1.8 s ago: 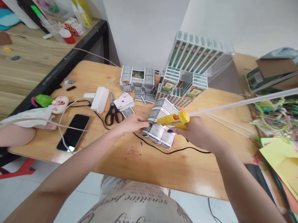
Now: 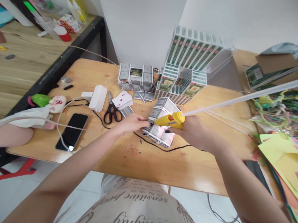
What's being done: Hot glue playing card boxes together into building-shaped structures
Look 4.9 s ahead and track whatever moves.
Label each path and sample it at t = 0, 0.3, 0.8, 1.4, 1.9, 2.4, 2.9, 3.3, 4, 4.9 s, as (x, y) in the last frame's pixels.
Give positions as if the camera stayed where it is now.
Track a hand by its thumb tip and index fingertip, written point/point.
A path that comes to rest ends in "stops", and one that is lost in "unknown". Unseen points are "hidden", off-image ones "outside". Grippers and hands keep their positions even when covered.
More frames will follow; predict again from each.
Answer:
yellow hot glue gun: (171, 120) (170, 124) (166, 137) (165, 139) (167, 136) (205, 122) (195, 124) (193, 123) stops
left hand: (149, 125)/(148, 130) (150, 126)/(148, 130) (150, 125)/(146, 130) (152, 124)/(147, 129) (152, 124)/(149, 129) (150, 125)/(149, 128) (150, 125)/(149, 125) (151, 125)/(148, 123) stops
right hand: (171, 128)/(174, 130) (170, 130)/(174, 130) (178, 136)/(176, 139) (178, 137)/(174, 141) (179, 138)/(177, 140) (198, 124)/(196, 125) (192, 124)/(193, 130) (180, 129)/(178, 133) (175, 130)/(171, 137) (174, 129)/(171, 136)

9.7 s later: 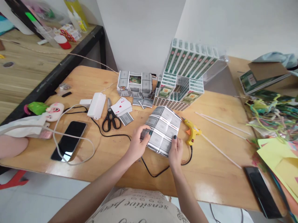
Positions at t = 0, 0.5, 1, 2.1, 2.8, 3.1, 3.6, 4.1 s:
rounded grey playing-card tray structure: (162, 130) (162, 130) (162, 130) (159, 127) (158, 125) (155, 122) (155, 124) (153, 124)
left hand: (148, 135)/(149, 129) (147, 134)/(149, 130) (147, 134)/(150, 131) (148, 133)/(151, 128) (147, 131)/(153, 127) (143, 130)/(154, 124) (157, 151)/(166, 136) (155, 146)/(148, 144)
right hand: (175, 138)/(171, 143) (174, 138)/(171, 143) (174, 137)/(171, 144) (171, 137)/(168, 141) (170, 136)/(170, 131) (164, 135)/(158, 131) (167, 137)/(160, 134) (158, 144)/(155, 136)

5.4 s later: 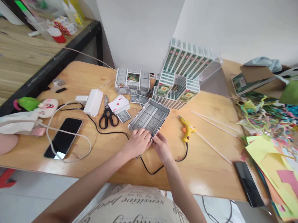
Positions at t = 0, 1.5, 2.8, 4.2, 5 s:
left hand: (150, 140)/(149, 138) (149, 133)/(144, 143) (138, 133)/(137, 146) (135, 132)/(135, 129) (131, 121)/(128, 117)
right hand: (153, 135)/(152, 132) (160, 128)/(156, 126) (163, 124)/(159, 124) (177, 136)/(176, 133) (186, 133)/(183, 133)

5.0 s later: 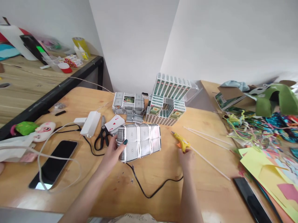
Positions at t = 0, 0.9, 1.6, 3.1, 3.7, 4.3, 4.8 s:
yellow hot glue gun: (182, 142) (180, 146) (170, 147) (161, 139) (161, 142) (161, 152) (167, 158)
rounded grey playing-card tray structure: (140, 142) (140, 146) (139, 147) (145, 157) (145, 156) stops
left hand: (127, 141)/(124, 136) (125, 139)/(122, 134) (125, 139)/(124, 133) (136, 146)/(133, 136) (135, 143)/(133, 135) (133, 143)/(133, 135) (136, 144)/(134, 136)
right hand: (181, 149)/(179, 150) (173, 150)/(176, 153) (162, 150)/(167, 154) (163, 147)/(166, 146) (165, 150)/(166, 150) (165, 160)/(165, 158) (164, 164)/(168, 168)

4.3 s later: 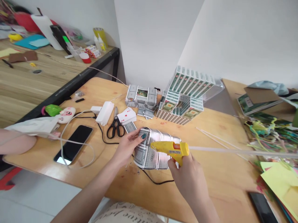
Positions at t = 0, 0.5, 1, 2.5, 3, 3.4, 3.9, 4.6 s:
yellow hot glue gun: (172, 149) (178, 157) (197, 160) hidden (196, 157) stops
rounded grey playing-card tray structure: (156, 151) (156, 150) (158, 152) (166, 159) (163, 162) (162, 163) (159, 162) (157, 161)
left hand: (144, 136)/(144, 129) (146, 137)/(144, 129) (147, 140)/(143, 132) (143, 160)/(147, 137) (144, 161)/(149, 133) (145, 160)/(151, 132) (146, 156)/(150, 134) (147, 148)/(149, 130)
right hand: (175, 159)/(175, 156) (173, 162)/(177, 167) (187, 160)/(191, 165) (190, 157)/(185, 145) (188, 155)/(182, 144) (187, 154)/(181, 143) (185, 150)/(179, 144) (181, 148)/(177, 146)

